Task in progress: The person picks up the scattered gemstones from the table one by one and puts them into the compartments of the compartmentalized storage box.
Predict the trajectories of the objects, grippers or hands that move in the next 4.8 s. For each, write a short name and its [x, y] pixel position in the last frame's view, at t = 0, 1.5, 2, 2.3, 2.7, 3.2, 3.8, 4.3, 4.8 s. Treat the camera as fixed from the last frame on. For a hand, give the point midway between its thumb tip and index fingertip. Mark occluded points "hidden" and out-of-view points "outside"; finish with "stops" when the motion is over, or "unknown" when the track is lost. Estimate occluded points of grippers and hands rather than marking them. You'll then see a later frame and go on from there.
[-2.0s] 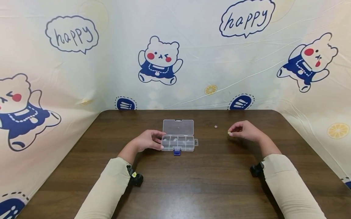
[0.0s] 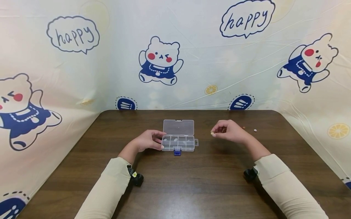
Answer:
yellow gemstone: [212, 134] [192, 135] [185, 134] [181, 134] [175, 135] [169, 139] [167, 141] [168, 145] [168, 145]
right hand: [207, 135] [187, 137] [181, 135] [177, 135] [170, 136] [165, 139] [163, 141] [163, 141] [165, 139]

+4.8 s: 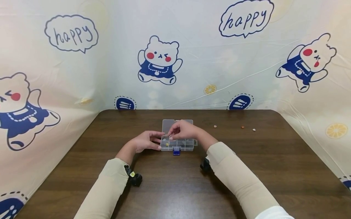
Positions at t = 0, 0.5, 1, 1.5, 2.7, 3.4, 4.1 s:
right hand: [164, 138] [168, 136] [173, 135] [180, 134] [195, 132] [203, 131] [208, 130]

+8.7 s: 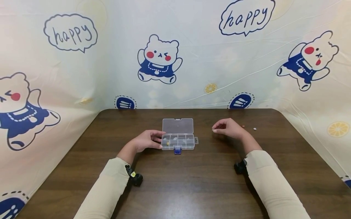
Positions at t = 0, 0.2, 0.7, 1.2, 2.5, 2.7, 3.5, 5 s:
pale grayish-pink gemstone: [213, 130] [212, 129] [210, 131] [205, 131] [188, 135] [185, 136] [177, 136] [175, 139]
right hand: [209, 131] [208, 131] [206, 132] [201, 132] [183, 137] [180, 138] [173, 137] [170, 140]

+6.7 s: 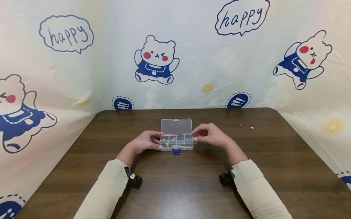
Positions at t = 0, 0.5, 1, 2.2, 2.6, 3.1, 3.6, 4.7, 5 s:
right hand: [188, 137] [196, 135] [203, 133] [222, 127] [231, 125] [239, 126] [246, 126] [253, 129] [253, 129]

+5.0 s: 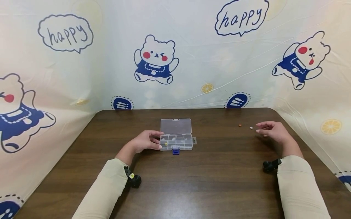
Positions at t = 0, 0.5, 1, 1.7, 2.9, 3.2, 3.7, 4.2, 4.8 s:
white gemstone: [251, 128] [251, 128] [251, 128] [251, 129] [248, 127] [247, 127] [243, 127] [239, 128] [233, 129]
right hand: [252, 129] [249, 129] [247, 129] [246, 130] [244, 128] [243, 127] [239, 128] [235, 129] [229, 130]

